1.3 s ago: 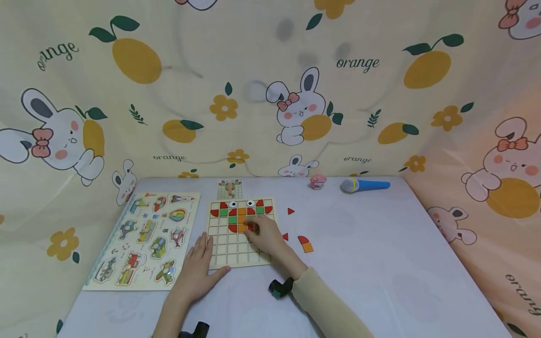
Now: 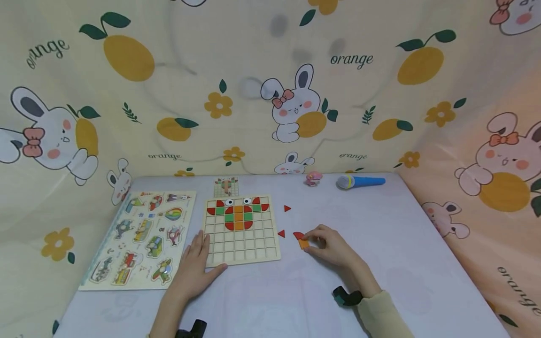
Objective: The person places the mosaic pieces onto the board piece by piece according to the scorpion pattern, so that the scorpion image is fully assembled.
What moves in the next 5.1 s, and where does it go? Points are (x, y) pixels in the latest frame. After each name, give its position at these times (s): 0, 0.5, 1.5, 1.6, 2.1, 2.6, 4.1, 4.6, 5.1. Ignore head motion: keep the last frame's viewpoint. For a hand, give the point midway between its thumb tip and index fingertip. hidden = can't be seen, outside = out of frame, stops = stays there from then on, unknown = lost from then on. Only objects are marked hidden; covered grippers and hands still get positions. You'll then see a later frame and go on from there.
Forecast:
orange square mosaic tile: (304, 244) (304, 244) (249, 234) (244, 237) (240, 235) stops
right hand: (308, 245) (310, 243) (255, 233) (250, 236) (247, 235) (246, 235) (299, 233) (299, 222) (296, 229)

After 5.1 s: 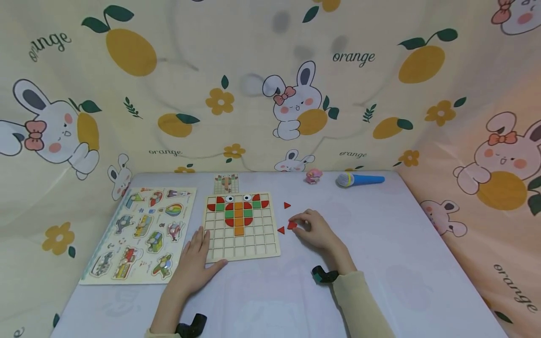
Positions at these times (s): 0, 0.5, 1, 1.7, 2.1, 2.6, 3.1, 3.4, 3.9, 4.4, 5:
red quarter-circle mosaic tile: (292, 225) (287, 226) (290, 224) (250, 232) (240, 239) stops
right hand: (296, 226) (291, 227) (293, 224) (257, 233) (245, 241) (244, 240) (247, 234) (279, 212) (294, 207) (292, 204) (290, 204)

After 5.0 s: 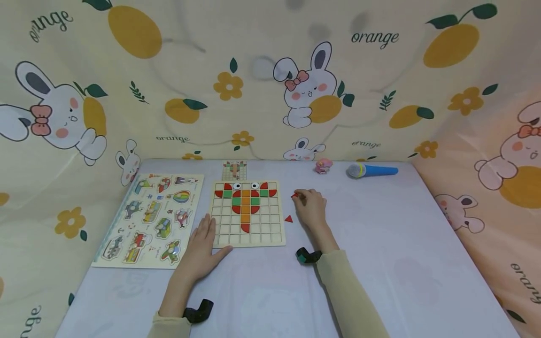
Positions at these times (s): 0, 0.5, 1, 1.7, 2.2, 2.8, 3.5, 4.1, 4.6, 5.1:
red triangle mosaic tile: (295, 195) (269, 206) (256, 219) (255, 229) stops
red triangle mosaic tile: (289, 219) (289, 219) (289, 219) (289, 219) (289, 219) (289, 219) (289, 220) (289, 220) (270, 225) (255, 236)
right hand: (298, 194) (274, 205) (258, 221) (260, 228) (261, 226) (288, 210) (294, 219) (295, 220) (276, 226) (260, 238)

